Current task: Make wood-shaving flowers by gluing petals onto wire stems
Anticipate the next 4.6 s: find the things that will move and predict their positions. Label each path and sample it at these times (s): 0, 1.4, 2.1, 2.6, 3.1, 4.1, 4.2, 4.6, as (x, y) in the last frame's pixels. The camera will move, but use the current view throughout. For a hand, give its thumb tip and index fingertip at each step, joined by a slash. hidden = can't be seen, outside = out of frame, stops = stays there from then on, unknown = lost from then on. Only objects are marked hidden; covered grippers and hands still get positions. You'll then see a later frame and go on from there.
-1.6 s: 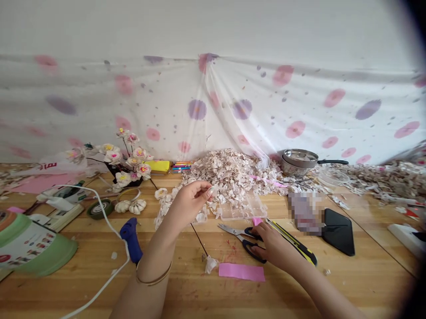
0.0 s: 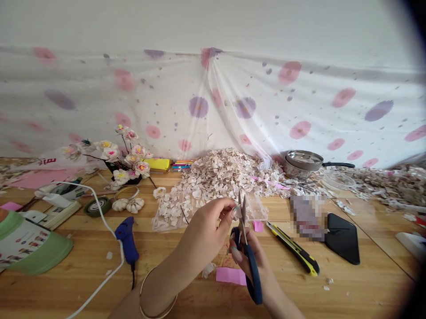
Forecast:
blue-handled scissors: (246, 246) (245, 246) (248, 247) (253, 247) (255, 248) (259, 252) stops
left hand: (232, 212)/(236, 208) (235, 213)/(237, 210) (236, 214)/(235, 213) (239, 216)/(237, 214) (240, 218)/(238, 216) (239, 219)/(237, 222) stops
right hand: (232, 247)/(234, 243) (234, 244)/(235, 245) (239, 248)/(241, 250) (244, 251)/(246, 254) (246, 253)/(250, 256) (249, 257)/(257, 260) (250, 259)/(258, 261) (254, 260)/(261, 262)

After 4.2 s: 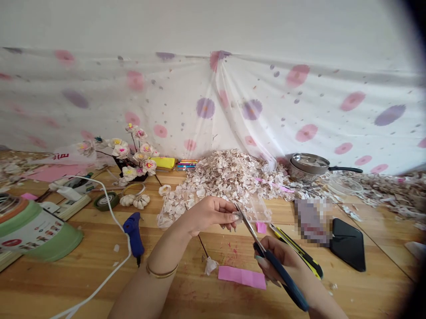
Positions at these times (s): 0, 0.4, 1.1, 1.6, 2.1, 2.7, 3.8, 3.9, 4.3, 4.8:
pale shaving petal: (238, 216) (238, 217) (240, 227) (247, 246) (245, 246) (245, 268) (229, 233) (231, 232) (228, 237) (224, 242)
blue-handled scissors: (264, 252) (265, 252) (279, 256) (271, 234) (257, 240) (277, 232) (271, 247) (263, 242) (270, 246) (279, 251)
left hand: (243, 219)/(241, 222) (243, 220)/(241, 223) (247, 231)/(243, 232) (253, 249)/(252, 238) (242, 249)/(255, 233) (238, 228)/(243, 221) (224, 230)/(229, 234) (227, 230)/(232, 234) (220, 234)/(228, 236) (210, 234)/(216, 230)
right hand: (254, 257)/(261, 260) (258, 259)/(264, 261) (271, 260)/(282, 263) (263, 239)/(269, 236) (252, 244)/(258, 240) (270, 234)/(275, 231) (267, 249)/(263, 245) (255, 241)/(248, 245) (230, 238)/(227, 242) (223, 241)/(222, 238)

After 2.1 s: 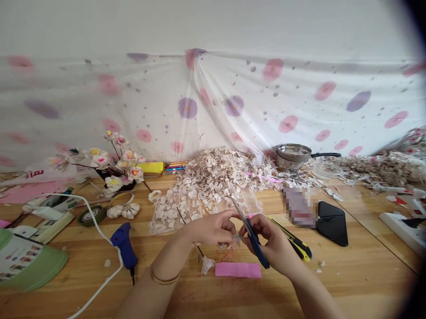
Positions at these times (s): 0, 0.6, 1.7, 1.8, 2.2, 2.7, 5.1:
pale shaving petal: (236, 240) (238, 261) (220, 230) (221, 229) (219, 234) (216, 239) (197, 232)
blue-handled scissors: (251, 232) (269, 222) (265, 237) (256, 234) (261, 238) (269, 243) (269, 243)
wire stem with shaving flower: (202, 255) (202, 255) (202, 255) (202, 255) (202, 255) (202, 255) (83, 271)
left hand: (232, 244)/(245, 226) (229, 224)/(233, 216) (215, 228)/(221, 231) (217, 227)/(222, 231) (211, 233)/(219, 233) (202, 234)/(208, 229) (102, 263)/(121, 266)
right hand: (242, 238)/(247, 233) (260, 225)/(264, 221) (258, 240)/(255, 237) (245, 234)/(239, 239) (219, 235)/(218, 240) (214, 239)/(215, 236) unknown

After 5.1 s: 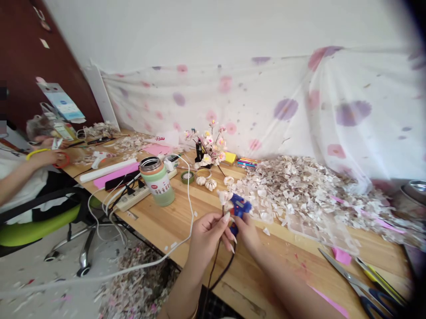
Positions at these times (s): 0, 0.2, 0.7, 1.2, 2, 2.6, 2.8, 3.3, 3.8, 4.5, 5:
blue hot glue gun: hidden (280, 216) (282, 240) (279, 240) (279, 242) (282, 241) stops
wire stem with shaving flower: (222, 213) (228, 211) (246, 220) (247, 221) (248, 223) (248, 223) (248, 223) (248, 224) (247, 223) (247, 223) (243, 224)
left hand: (230, 214)/(231, 223) (235, 212)/(233, 222) (252, 221)/(250, 231) (254, 224)/(249, 233) (256, 224)/(249, 233) (254, 225)/(249, 235) (255, 225)/(250, 234) (255, 225)/(250, 236) (254, 225)/(249, 236) (252, 225)/(249, 236) (249, 225)/(244, 236)

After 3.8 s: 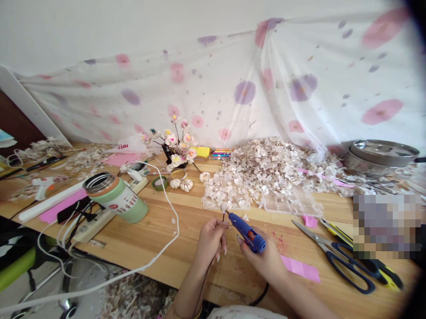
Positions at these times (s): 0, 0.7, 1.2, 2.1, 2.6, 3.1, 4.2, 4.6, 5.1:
pale shaving petal: (246, 217) (246, 217) (246, 217) (246, 217) (237, 213) (245, 219) (255, 211) stops
blue hot glue gun: (246, 232) (248, 232) (246, 234) (181, 207) (188, 215) stops
wire stem with shaving flower: (223, 217) (223, 217) (219, 219) (170, 209) (189, 205) (217, 205) (247, 221) stops
left hand: (228, 219)/(227, 230) (227, 219)/(226, 230) (223, 220)/(222, 231) (176, 212)/(179, 220) (193, 209)/(196, 219) (223, 206)/(222, 217) (254, 225)/(250, 236) stops
right hand: (240, 240)/(247, 246) (239, 239)/(244, 242) (237, 239)/(240, 242) (178, 213)/(186, 209) (236, 214)/(232, 218) (246, 216)/(249, 220) (258, 214)/(260, 216) (258, 210)/(261, 211) (259, 208)/(261, 210)

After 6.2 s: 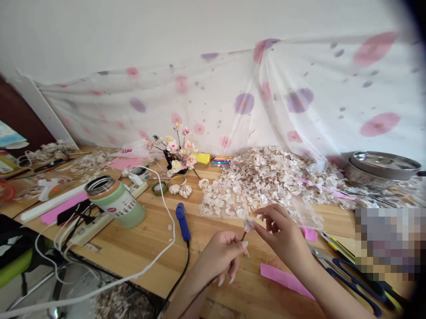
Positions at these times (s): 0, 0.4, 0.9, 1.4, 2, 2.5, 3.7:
right hand: (256, 223)/(256, 217) (260, 224)/(259, 220) (264, 248)/(252, 235) (262, 241)/(250, 225) (266, 243)/(254, 229) (263, 245)/(252, 229) (269, 248)/(256, 232)

